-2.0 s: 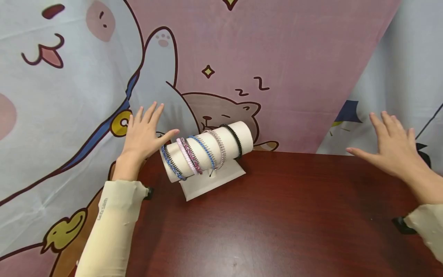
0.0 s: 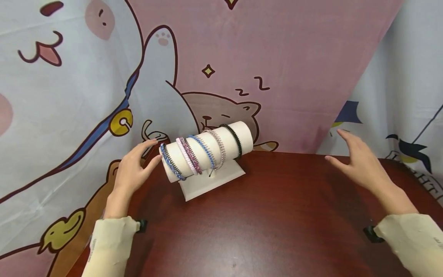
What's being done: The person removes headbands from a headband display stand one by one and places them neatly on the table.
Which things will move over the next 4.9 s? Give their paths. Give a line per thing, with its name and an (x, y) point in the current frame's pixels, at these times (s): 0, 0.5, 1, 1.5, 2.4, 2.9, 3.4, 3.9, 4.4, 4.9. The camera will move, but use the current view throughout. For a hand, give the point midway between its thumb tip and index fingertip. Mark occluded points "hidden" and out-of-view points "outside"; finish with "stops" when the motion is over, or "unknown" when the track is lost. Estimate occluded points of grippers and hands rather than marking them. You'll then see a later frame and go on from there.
left hand: (163, 149) (165, 154) stops
right hand: (339, 143) (332, 146) (324, 151) (313, 155) (292, 159) (280, 164) (271, 165) (260, 160) (254, 159) (247, 159)

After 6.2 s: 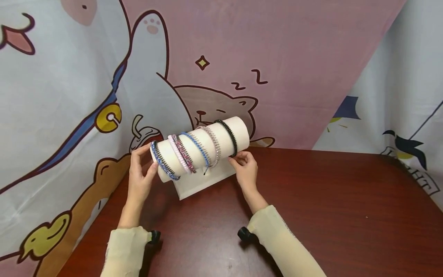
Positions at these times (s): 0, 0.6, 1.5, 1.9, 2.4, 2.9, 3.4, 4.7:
black headband: (230, 134) (232, 134) (240, 130) (242, 130) (244, 130) (246, 129) (247, 129) (267, 132)
right hand: (238, 157) (236, 157) (249, 153) (253, 151) (255, 149) (257, 147) (259, 144) (285, 145)

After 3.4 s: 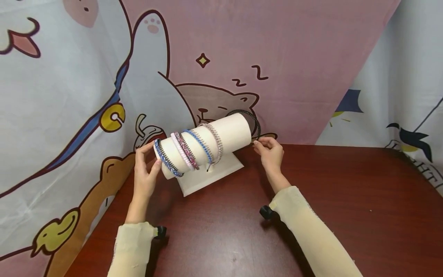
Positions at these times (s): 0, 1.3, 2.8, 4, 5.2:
black headband: (249, 125) (269, 128) (276, 140) (272, 151) (269, 156)
right hand: (261, 140) (288, 141) (299, 147) (296, 152) (292, 156)

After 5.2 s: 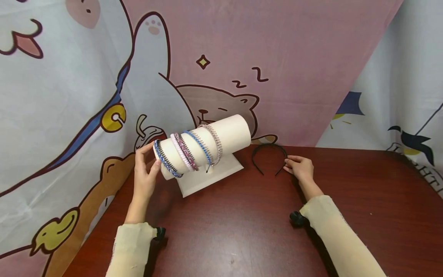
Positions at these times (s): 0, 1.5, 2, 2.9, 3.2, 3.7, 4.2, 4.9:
right hand: (292, 158) (296, 158) (292, 158) (278, 162) (272, 163) (263, 165) (256, 166) (246, 164)

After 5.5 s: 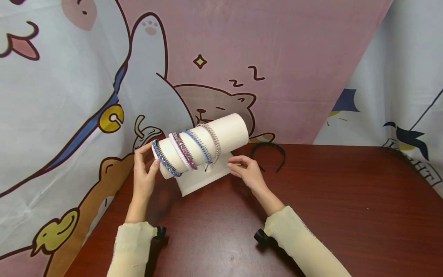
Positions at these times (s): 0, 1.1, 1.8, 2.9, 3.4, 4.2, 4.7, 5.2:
pale pink beaded headband: (215, 141) (215, 141) (213, 140) (223, 139) (225, 137) (227, 133) (233, 128) (240, 128)
right hand: (234, 163) (221, 163) (216, 164) (225, 161) (231, 158) (240, 152) (249, 147) (258, 145)

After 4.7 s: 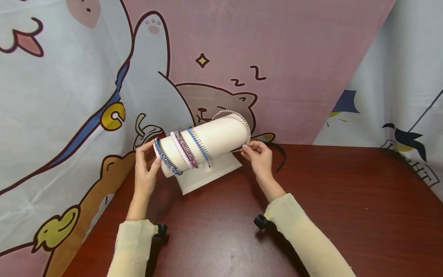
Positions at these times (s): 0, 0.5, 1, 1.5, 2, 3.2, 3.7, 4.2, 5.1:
pale pink beaded headband: (235, 128) (241, 127) (247, 126) (255, 122) (266, 124) (278, 137) (283, 140) (289, 143) (299, 147)
right hand: (250, 146) (259, 144) (266, 141) (274, 136) (284, 136) (302, 141) (308, 142) (314, 143) (325, 145)

